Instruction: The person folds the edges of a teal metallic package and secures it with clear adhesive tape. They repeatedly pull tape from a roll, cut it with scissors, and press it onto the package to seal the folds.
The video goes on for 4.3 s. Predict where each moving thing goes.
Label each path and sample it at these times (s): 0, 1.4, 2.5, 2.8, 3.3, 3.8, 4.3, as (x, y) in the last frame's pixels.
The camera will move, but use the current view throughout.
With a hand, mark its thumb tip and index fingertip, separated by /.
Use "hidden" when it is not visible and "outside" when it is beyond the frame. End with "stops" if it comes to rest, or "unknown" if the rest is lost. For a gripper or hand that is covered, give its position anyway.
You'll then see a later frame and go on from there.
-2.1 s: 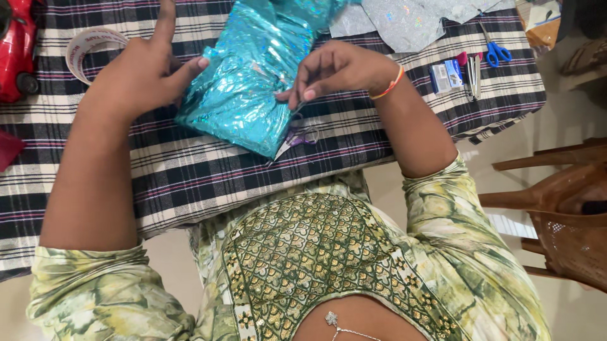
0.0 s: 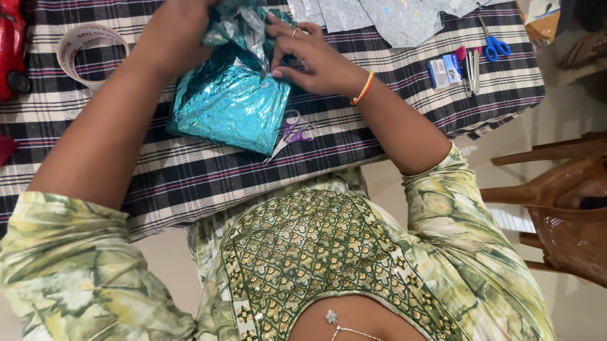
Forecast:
left hand: (217, 43)/(221, 1) (248, 52)/outside (247, 59)/outside (243, 47)/outside (266, 45)/outside (265, 60)/outside (252, 47)/outside
right hand: (275, 77)/(278, 71) (281, 77)/(261, 40) (283, 45)/(288, 46) (287, 42)/(282, 40) (293, 24)/(292, 22) (295, 22)/(291, 21) (294, 10)/(286, 10)

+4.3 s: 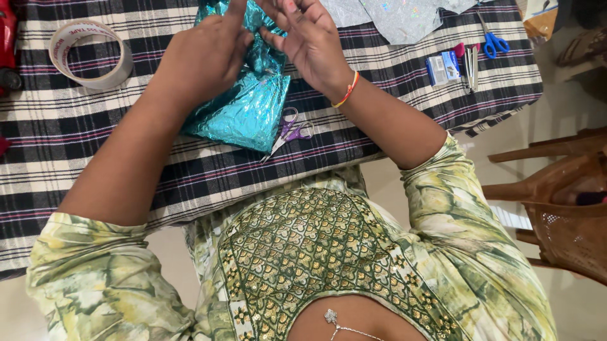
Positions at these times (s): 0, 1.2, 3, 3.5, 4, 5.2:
roll of clear tape: (90, 54) (90, 54) (93, 49) (194, 42) (232, 70) (250, 70)
left hand: (250, 40)/outside (241, 44)/(226, 15) (136, 63)/outside (211, 86)/outside (246, 113)/outside (247, 114)/(161, 2)
right hand: (293, 3)/(285, 2) (248, 18)/(239, 8) (298, 12)/(293, 9) (273, 33)/(262, 15) (250, 83)/(239, 39) (256, 81)/(250, 61)

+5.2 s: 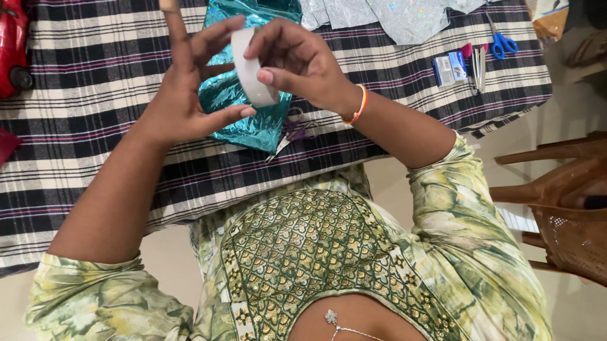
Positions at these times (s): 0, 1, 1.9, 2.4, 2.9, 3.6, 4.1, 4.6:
roll of clear tape: (254, 67) (247, 64) (249, 66) (249, 65) (249, 64) (246, 66) (248, 82) (247, 79)
left hand: (251, 111)/outside (242, 88)/outside (228, 69)/(185, 17) (233, 73)/outside (232, 74)/outside (239, 84)/outside (280, 110)/(193, 12) (275, 105)/(188, 19)
right hand: (261, 77)/(256, 57) (265, 74)/(241, 57) (258, 79)/(238, 51) (258, 79)/(237, 51) (258, 81)/(237, 54) (264, 82)/(240, 61) (266, 81)/(247, 79) (265, 71)/(252, 77)

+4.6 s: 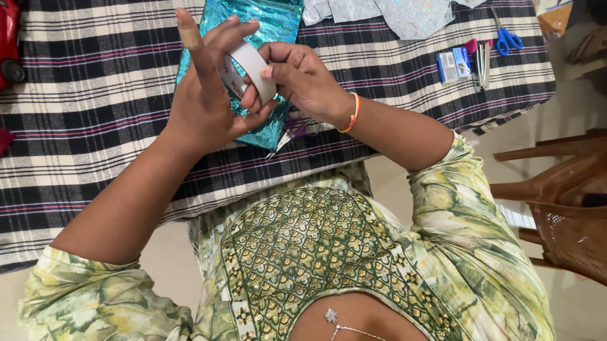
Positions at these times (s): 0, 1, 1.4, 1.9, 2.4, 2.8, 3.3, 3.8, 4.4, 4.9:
roll of clear tape: (248, 74) (244, 70) (246, 71) (244, 70) (246, 71) (234, 71) (240, 101) stops
left hand: (276, 101)/(187, 10) (271, 93)/(177, 17) (272, 90)/(183, 27) (272, 82)/(174, 10) (264, 76)/(183, 34) (259, 100)/(151, 34) (245, 118)/(163, 10) (243, 115)/(196, 14) (240, 111)/(197, 13) (240, 109)/(189, 17)
right hand: (265, 66)/(252, 72) (266, 61)/(248, 67) (267, 56)/(250, 67) (262, 74)/(249, 74) (264, 67)/(254, 73) (274, 55)/(253, 45) (271, 84)/(254, 78) (270, 91)/(268, 100) (271, 91)/(266, 94) (272, 89)/(265, 95)

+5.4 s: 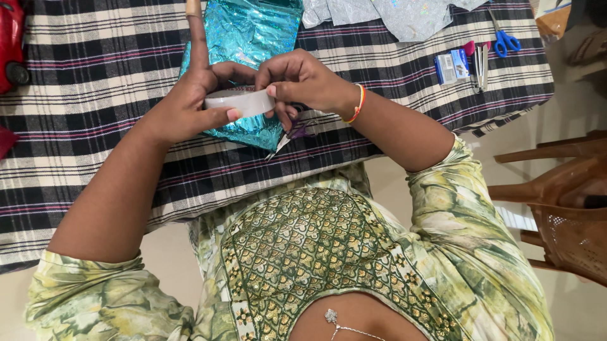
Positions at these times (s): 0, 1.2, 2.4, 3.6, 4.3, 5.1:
right hand: (270, 88)/(263, 97) (272, 99)/(264, 95) (271, 99)/(266, 97) (271, 96)/(265, 97) (273, 100)/(262, 94) (273, 101)/(262, 94)

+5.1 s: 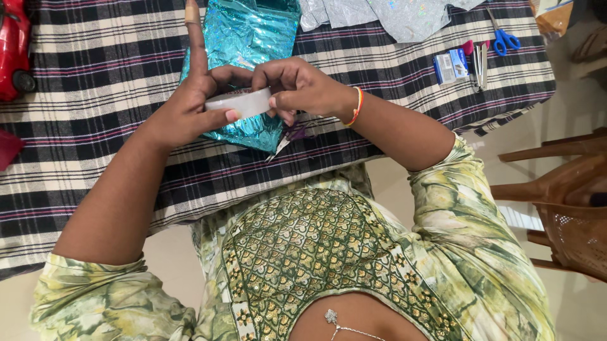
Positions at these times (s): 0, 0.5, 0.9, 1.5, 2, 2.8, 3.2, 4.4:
roll of clear tape: (238, 102) (237, 102) (237, 101) (231, 79) (229, 72) (230, 75) (228, 74) (234, 85)
left hand: (239, 111)/(186, 24) (237, 111)/(185, 21) (237, 110)/(187, 22) (238, 98)/(138, 15) (249, 99)/(137, 14) (250, 107)/(162, 10) (253, 102)/(162, 8) (255, 112)/(162, 8)
right hand: (271, 104)/(260, 98) (272, 105)/(259, 97) (269, 103)/(260, 96) (270, 66)/(256, 42) (264, 61)/(262, 54) (267, 61)/(266, 59) (263, 64)/(262, 57) (267, 74)/(273, 69)

